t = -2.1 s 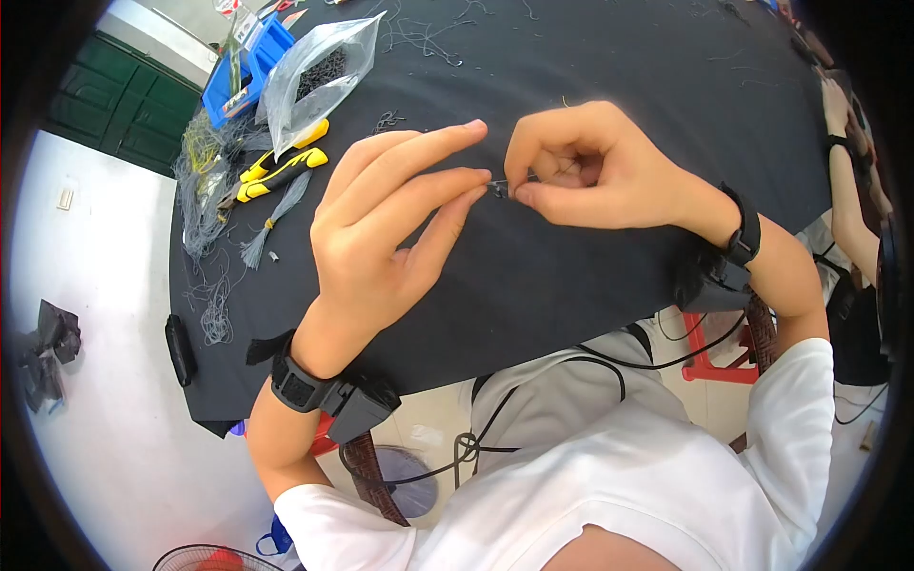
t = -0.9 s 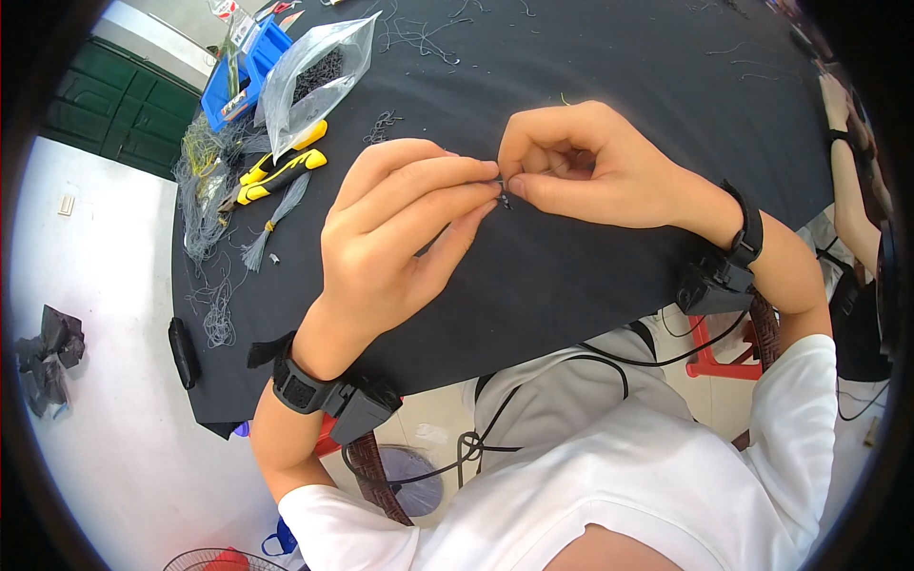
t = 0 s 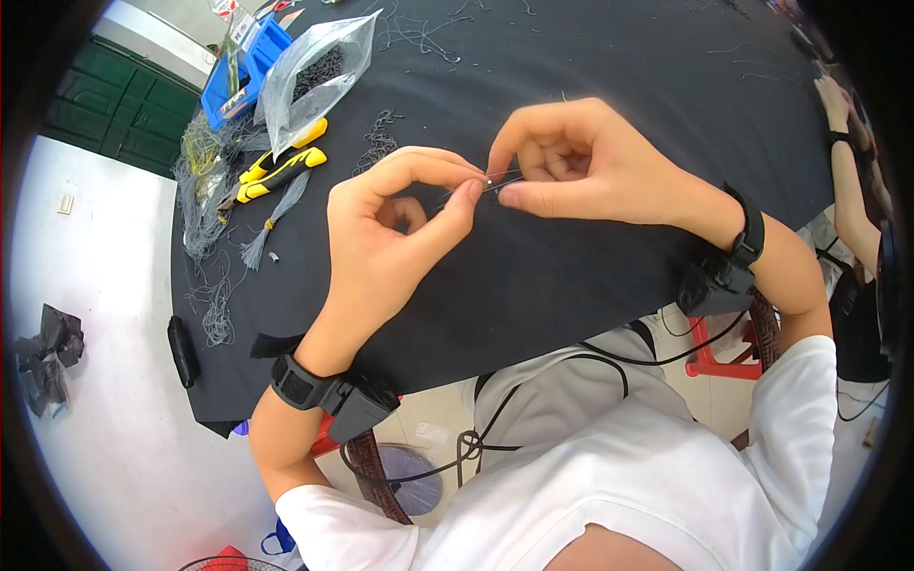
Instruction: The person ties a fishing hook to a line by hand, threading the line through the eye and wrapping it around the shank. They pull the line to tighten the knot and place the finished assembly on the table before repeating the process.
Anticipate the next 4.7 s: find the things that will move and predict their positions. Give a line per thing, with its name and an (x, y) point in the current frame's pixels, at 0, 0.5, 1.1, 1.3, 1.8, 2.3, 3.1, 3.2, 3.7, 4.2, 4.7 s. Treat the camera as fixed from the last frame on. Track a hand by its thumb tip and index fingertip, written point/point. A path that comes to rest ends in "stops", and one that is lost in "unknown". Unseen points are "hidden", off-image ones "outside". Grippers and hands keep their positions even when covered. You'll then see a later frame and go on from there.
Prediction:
small fishing hook with gray line: (491, 184) (495, 187) (493, 171) (482, 172) (501, 182) (479, 171) (494, 178) (494, 181) (501, 180) (500, 176) (500, 185)
left hand: (472, 196)/(474, 180) (475, 194)/(477, 185) (461, 170)/(478, 169) (456, 164)/(472, 164) (468, 178)/(488, 182) (458, 165)/(467, 166) (469, 186)/(474, 175) (478, 188)/(479, 176) stops
right hand: (519, 199)/(516, 188) (522, 198)/(526, 195) (513, 177)/(517, 176) (517, 200)/(518, 189) (520, 193)/(524, 190) (525, 187)/(529, 177) (524, 187)/(520, 170) (523, 189)/(520, 172) (521, 190)/(532, 176) (523, 187)/(537, 177) (521, 198)/(522, 177)

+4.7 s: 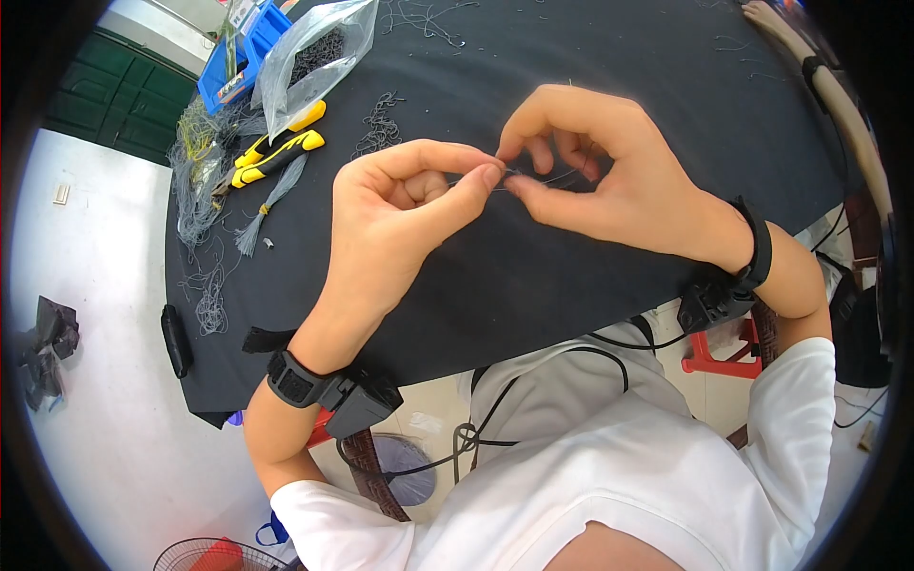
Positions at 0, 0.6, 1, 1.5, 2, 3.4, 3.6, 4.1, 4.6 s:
small fishing hook with gray line: (508, 170) (504, 171) (505, 171) (506, 170) (502, 167) (521, 180) (512, 162) (498, 152) (544, 199)
left hand: (487, 173)/(490, 164) (482, 177)/(483, 167) (484, 177)/(485, 167) (487, 177)/(489, 166) (481, 173)/(480, 161) (489, 189)/(494, 172) (479, 166)/(483, 148) (476, 161)/(472, 145) (502, 211)/(514, 195)
right hand: (530, 184)/(532, 163) (530, 187)/(529, 167) (527, 185)/(529, 167) (527, 179)/(530, 162) (533, 189)/(535, 169) (520, 177)/(522, 183) (511, 187)/(516, 197) (525, 197)/(525, 186) (530, 151)/(530, 145)

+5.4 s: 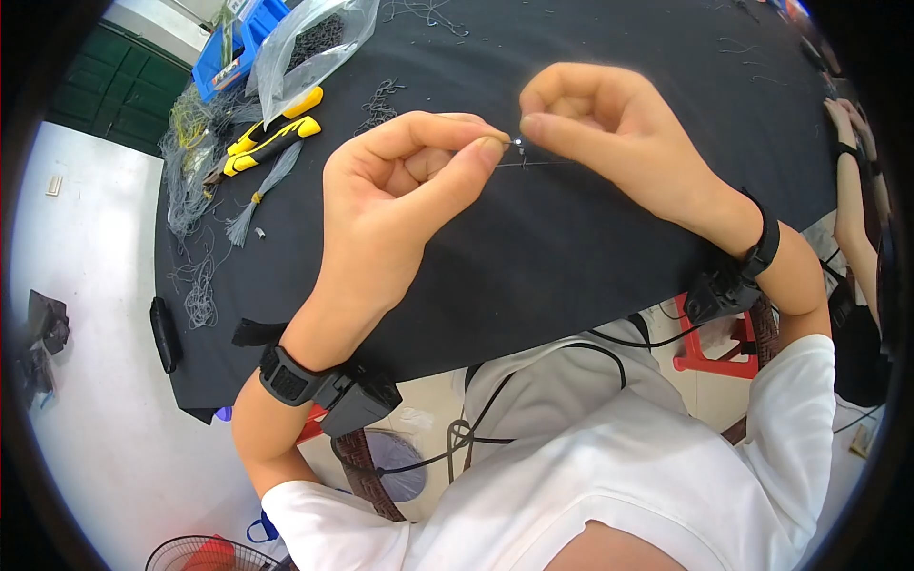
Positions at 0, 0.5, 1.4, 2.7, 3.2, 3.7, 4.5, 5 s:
small fishing hook with gray line: (518, 146) (496, 134) (549, 179) (554, 183) (520, 147) (513, 143) (500, 133) (557, 190)
left hand: (484, 153)/(491, 131) (477, 140)/(477, 125) (509, 191)/(517, 175) (515, 190)/(523, 171) (491, 151)/(495, 133) (491, 152)/(490, 135) (472, 140)/(480, 124) (525, 191)/(527, 178)
right hand: (530, 130)/(532, 135) (524, 203)/(527, 194) (530, 147)/(532, 149) (540, 124)/(536, 117) (515, 167)/(525, 172) (537, 172)/(535, 159) (522, 190)/(528, 184) (550, 135)/(545, 126)

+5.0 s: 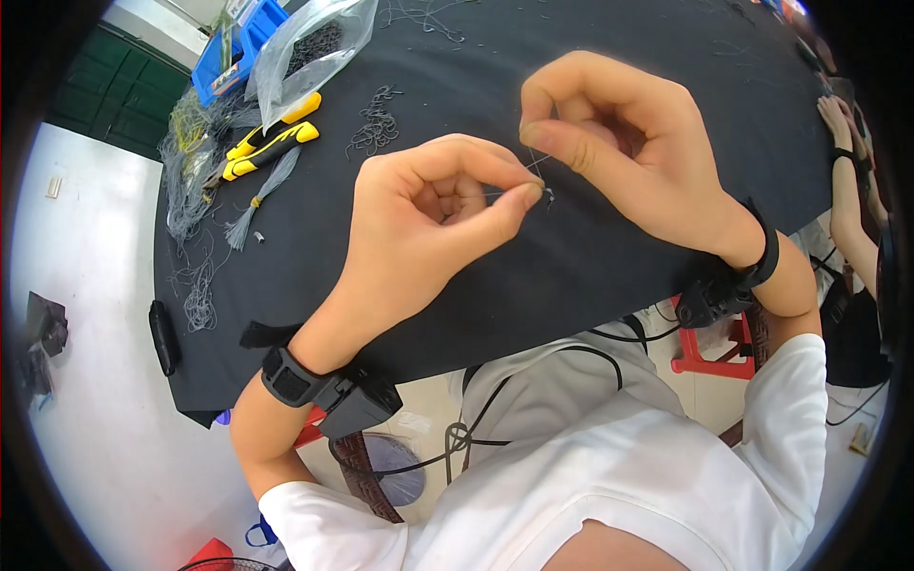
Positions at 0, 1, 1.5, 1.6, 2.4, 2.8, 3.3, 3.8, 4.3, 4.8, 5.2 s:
small fishing hook with gray line: (548, 193) (541, 179) (524, 161) (508, 143) (513, 152) (515, 160) (496, 150) (491, 156) (501, 153) (507, 160) (506, 158)
left hand: (517, 195)/(519, 182) (514, 186)/(513, 175) (493, 165)/(498, 145) (474, 148)/(481, 128) (469, 149)/(489, 134) (472, 147)/(484, 138) (470, 153)/(468, 140) (436, 142)/(431, 126) (324, 93)/(311, 88) (237, 95)/(227, 95) (226, 98)/(216, 99)
right hand: (541, 140)/(536, 131) (537, 149)/(534, 140) (514, 156)/(523, 163) (505, 180)/(513, 185) (503, 230)/(498, 238) (517, 145)/(483, 150) (517, 164)/(488, 169) (512, 155)/(499, 171) (519, 152)/(509, 172) (526, 162)/(524, 175) (528, 161)/(519, 171)

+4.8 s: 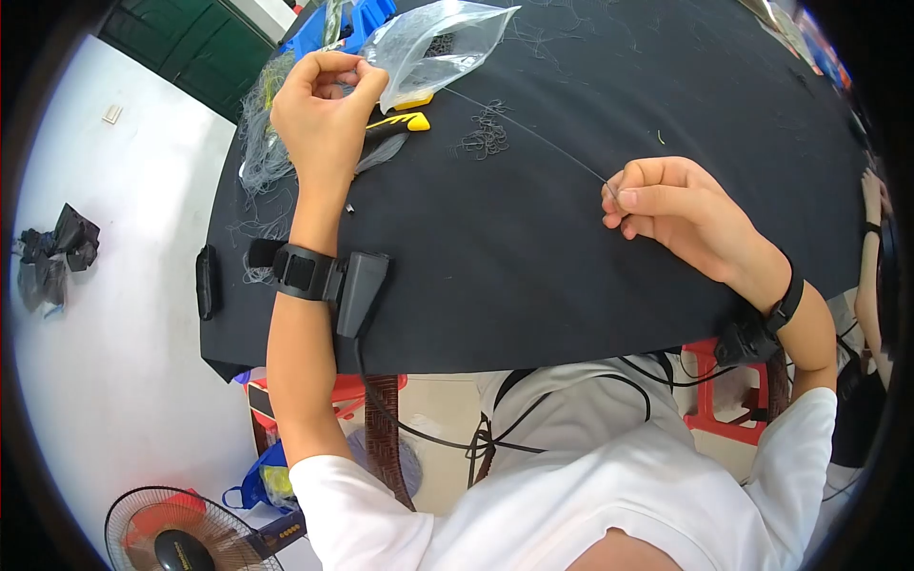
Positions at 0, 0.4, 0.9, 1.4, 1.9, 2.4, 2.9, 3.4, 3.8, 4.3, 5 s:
small fishing hook with gray line: (611, 190) (611, 188) (611, 190) (639, 122) (619, 181) (622, 187) (627, 201) (624, 197) (624, 201) (625, 198) (613, 180)
left hand: (371, 68)/(359, 65) (358, 67)/(347, 65) (332, 65)/(322, 67) (355, 51)/(347, 44) (569, 174)/(598, 156) (575, 187)/(602, 166) (584, 203)/(614, 185) (582, 196)/(605, 177) (584, 201)/(609, 185) (585, 198)/(613, 183) (583, 179)/(597, 167)
right hand: (628, 195)/(623, 205) (630, 195)/(619, 202) (627, 196)/(623, 206) (656, 137)/(634, 140) (652, 178)/(623, 165) (641, 189)/(621, 189) (628, 198)/(613, 209) (635, 189)/(619, 203) (629, 191)/(618, 211) (631, 186)/(619, 209) (632, 182)/(624, 211)

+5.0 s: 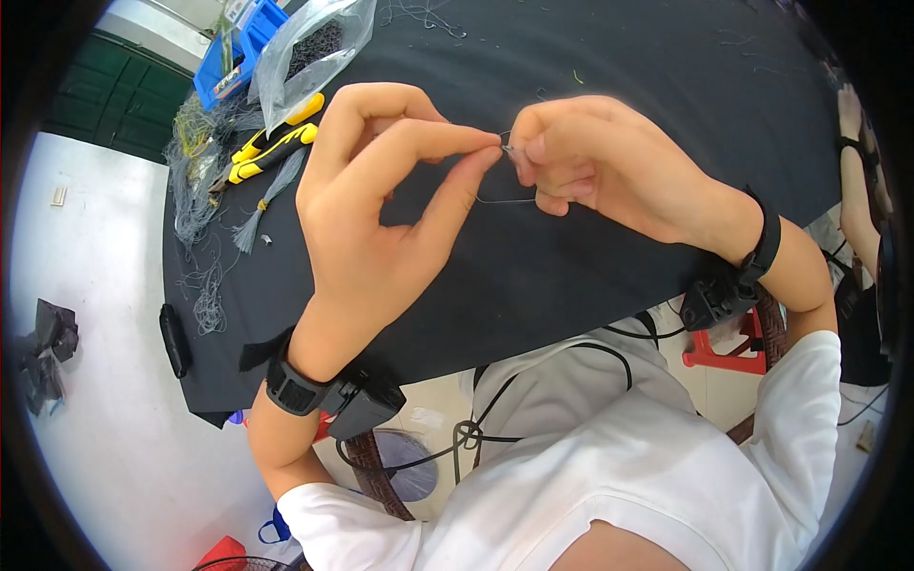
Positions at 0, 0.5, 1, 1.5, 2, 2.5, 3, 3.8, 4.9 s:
small fishing hook with gray line: (507, 148) (492, 136) (496, 137) (506, 140) (509, 155) (513, 144) (522, 149) (507, 152) hidden
left hand: (470, 156)/(479, 139) (457, 141)/(453, 126) (471, 149)/(468, 137) (485, 152)/(483, 140) (498, 173)/(496, 163) (495, 165)/(499, 153) (505, 159)/(510, 139) (490, 165)/(488, 164) (499, 188)/(506, 193)
right hand: (531, 145)/(531, 183) (547, 144)/(545, 179) (524, 163)/(512, 129) (530, 156)/(517, 134) (531, 164)/(517, 150) (539, 133)/(535, 140) (538, 135)/(537, 145) (561, 161)/(551, 155) unknown

